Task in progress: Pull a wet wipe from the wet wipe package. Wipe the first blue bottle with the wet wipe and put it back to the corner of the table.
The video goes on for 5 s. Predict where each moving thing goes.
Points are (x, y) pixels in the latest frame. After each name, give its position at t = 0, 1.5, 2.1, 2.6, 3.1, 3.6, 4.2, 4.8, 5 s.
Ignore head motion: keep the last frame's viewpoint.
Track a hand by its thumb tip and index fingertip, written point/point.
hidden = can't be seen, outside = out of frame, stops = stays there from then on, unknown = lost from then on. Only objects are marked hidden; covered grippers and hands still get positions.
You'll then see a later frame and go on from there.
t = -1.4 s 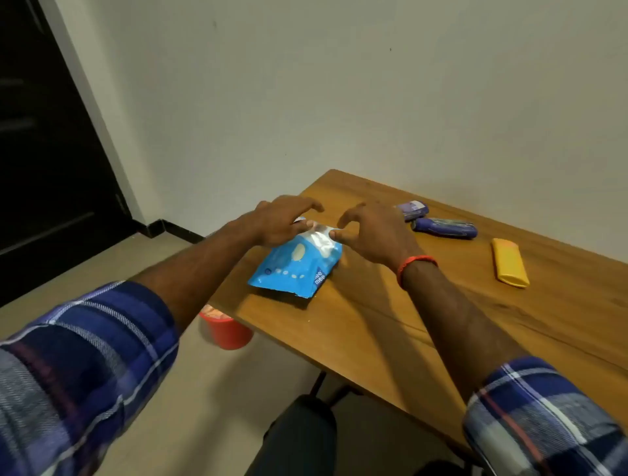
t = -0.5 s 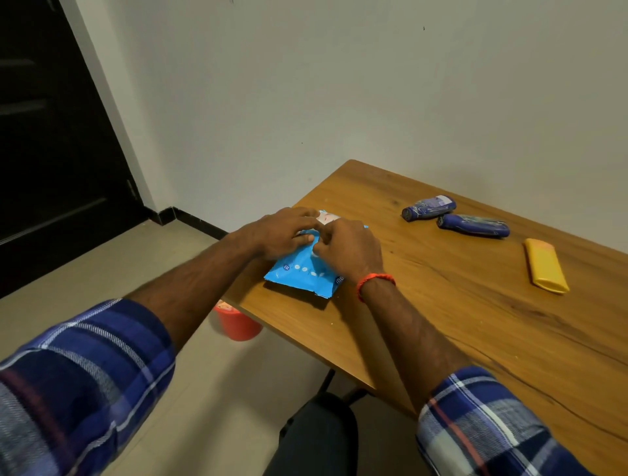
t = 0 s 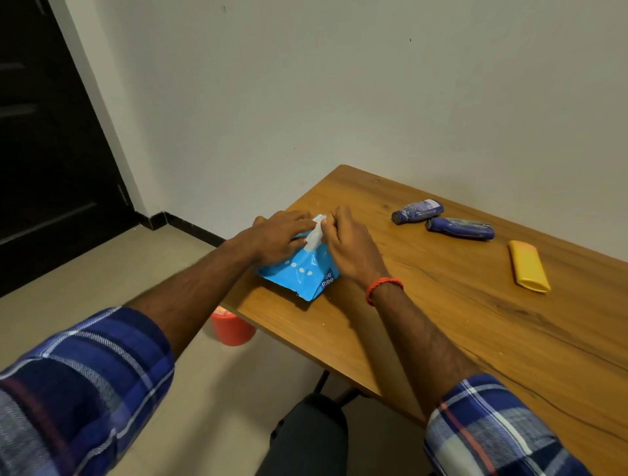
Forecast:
light blue wet wipe package: (303, 265) (342, 261) stops
white wet wipe: (316, 234) (445, 237) (438, 254) (449, 261) (486, 283) (490, 280) (475, 282) (480, 277) (487, 266)
dark blue Nivea bottle: (419, 211) (419, 211) (419, 211) (419, 211) (419, 211) (419, 211) (419, 211) (412, 204) (404, 197)
left hand: (309, 240)/(316, 228) (468, 197)/(444, 221) (487, 188)/(449, 216) (493, 170)/(467, 220) (463, 246)/(467, 237) (428, 211)/(415, 203) (412, 225)/(388, 211) (409, 202)/(398, 193) (419, 182)/(409, 169)
right hand: (323, 217)/(328, 224) (458, 242)/(460, 225) (481, 269)/(485, 253) (504, 231)/(499, 239) (474, 266)/(490, 276) (489, 250)/(499, 243) (475, 257)/(478, 249) (478, 253)/(484, 246) (492, 243)/(497, 233)

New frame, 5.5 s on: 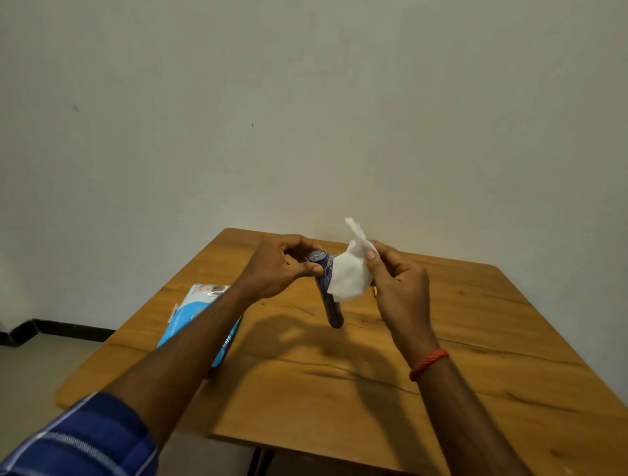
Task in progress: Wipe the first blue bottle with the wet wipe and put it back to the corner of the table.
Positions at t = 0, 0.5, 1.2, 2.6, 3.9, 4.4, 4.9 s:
white wet wipe: (351, 267) (333, 267) (349, 269) (365, 271) (355, 319) (345, 295) (369, 323)
dark blue Nivea bottle: (327, 290) (329, 312) (333, 328) (367, 339) (354, 351) (364, 377) (361, 357)
left hand: (320, 269)/(320, 252) (348, 288)/(339, 261) (360, 300)/(347, 271) (348, 301)/(345, 280) (361, 323)/(334, 291) (362, 330)/(329, 306) (341, 303)/(338, 294)
right hand: (370, 251)/(367, 236) (349, 290)/(343, 274) (365, 299)/(356, 274) (356, 294)/(359, 288) (350, 300)/(356, 295) (337, 309)/(349, 305) (361, 299)/(367, 297)

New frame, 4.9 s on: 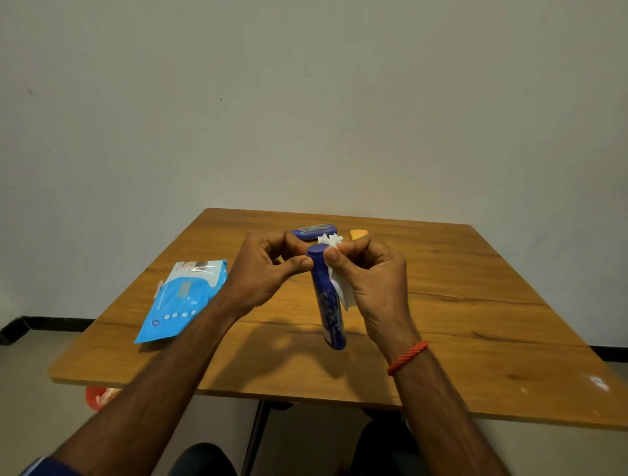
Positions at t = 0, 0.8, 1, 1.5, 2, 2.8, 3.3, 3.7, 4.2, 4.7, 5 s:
white wet wipe: (338, 273) (323, 298) (330, 323) (319, 272) (323, 341) (301, 280) (310, 315) (289, 292) (296, 327) (302, 287) (332, 322)
dark blue Nivea bottle: (327, 297) (308, 283) (309, 284) (312, 293) (300, 286) (306, 304) (297, 302) (301, 310) (300, 294) (304, 293) (309, 288)
left hand: (312, 259)/(310, 251) (292, 240)/(315, 227) (291, 242)/(314, 229) (301, 233)/(318, 224) (286, 233)/(300, 225) (300, 232)/(309, 245) (300, 236)/(303, 254) (299, 232)/(301, 245) (298, 237)/(292, 248) (296, 236)/(287, 251) (295, 239)/(286, 253)
right hand: (329, 251)/(335, 250) (315, 303)/(318, 295) (322, 328)/(323, 320) (312, 255)/(313, 239) (322, 346)/(310, 330) (308, 267)/(313, 252) (315, 304)/(315, 288) (292, 292)/(293, 269) (303, 333)/(301, 316) (296, 311)/(293, 290) (331, 344)/(321, 322)

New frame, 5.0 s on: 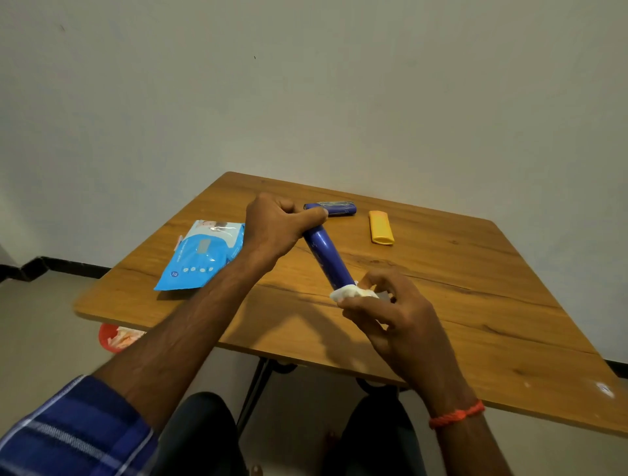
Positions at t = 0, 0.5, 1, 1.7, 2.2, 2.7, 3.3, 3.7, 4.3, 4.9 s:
white wet wipe: (351, 293) (363, 275) (375, 266) (325, 261) (329, 253) (308, 329) (317, 280) (348, 299) (329, 289) (370, 293)
dark blue Nivea bottle: (330, 259) (330, 252) (340, 263) (328, 276) (333, 279) (321, 274) (320, 269) (330, 270) (321, 264) (333, 282)
left hand: (322, 208)/(311, 222) (321, 195)/(328, 209) (323, 199)/(333, 206) (329, 207)/(334, 226) (337, 212)/(334, 233) (328, 217)/(324, 239) (327, 209)/(323, 243) (314, 209)/(319, 235) (304, 229)/(306, 243) (314, 208)/(320, 229)
right hand: (348, 314)/(341, 292) (351, 284)/(354, 266) (365, 268)/(369, 250) (334, 281)/(335, 256) (337, 259)/(339, 239) (318, 359)/(309, 317) (317, 306)/(307, 281) (363, 304)/(354, 285) (323, 308)/(327, 288) (363, 291)/(362, 280)

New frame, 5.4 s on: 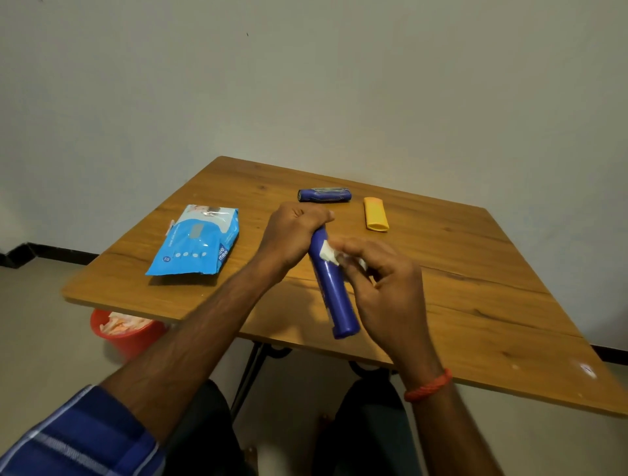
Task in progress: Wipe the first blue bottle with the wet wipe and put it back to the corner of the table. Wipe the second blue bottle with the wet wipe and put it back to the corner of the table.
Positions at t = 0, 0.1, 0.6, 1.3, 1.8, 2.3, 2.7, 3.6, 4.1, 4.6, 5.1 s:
white wet wipe: (332, 253) (327, 278) (323, 245) (327, 228) (329, 217) (327, 185) (336, 185) (330, 195) (330, 201) (336, 203) (341, 200)
dark blue Nivea bottle: (332, 283) (321, 281) (328, 283) (309, 234) (298, 193) (305, 158) (290, 140) (287, 148) stops
left hand: (334, 208)/(332, 233) (324, 210)/(327, 225) (337, 198)/(322, 224) (305, 167)/(307, 190) (302, 137)/(310, 159) (308, 175)/(310, 159) (291, 152)/(287, 142) (283, 161)/(280, 147) (283, 162)/(278, 147) (293, 166)/(277, 154) (291, 154)/(276, 147)
right hand: (339, 260)/(331, 234) (341, 280)/(332, 254) (330, 241)/(326, 225) (335, 236)/(330, 229) (308, 204)/(309, 204) (312, 177)/(316, 175) (325, 180)/(326, 175) (324, 194)/(323, 186) (324, 201)/(321, 192) (330, 204)/(326, 194) (335, 201)/(332, 192)

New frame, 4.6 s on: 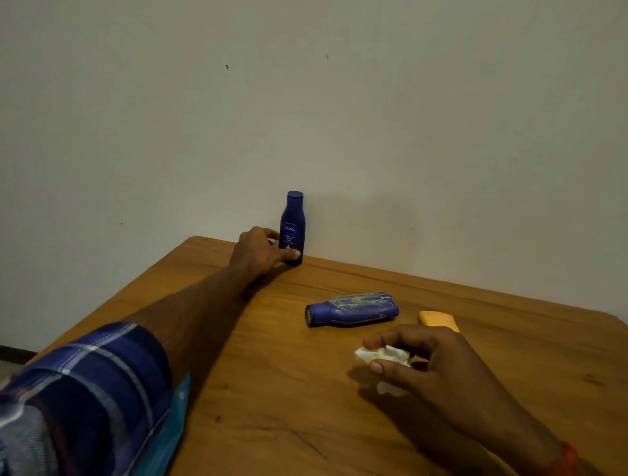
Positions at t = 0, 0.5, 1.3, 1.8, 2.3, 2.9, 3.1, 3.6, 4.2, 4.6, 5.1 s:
white wet wipe: (386, 362) (400, 361) (470, 435) outside hidden hidden hidden hidden hidden hidden hidden
dark blue Nivea bottle: (352, 309) (352, 309) (361, 312) (404, 413) outside outside outside outside hidden hidden hidden
left hand: (297, 253)/(274, 234) (294, 237)/(271, 226) (327, 319)/(325, 297) (419, 399)/(410, 335) unknown
right hand: (372, 364)/(364, 341) (385, 361)/(378, 342) (455, 430)/(443, 395) outside unknown

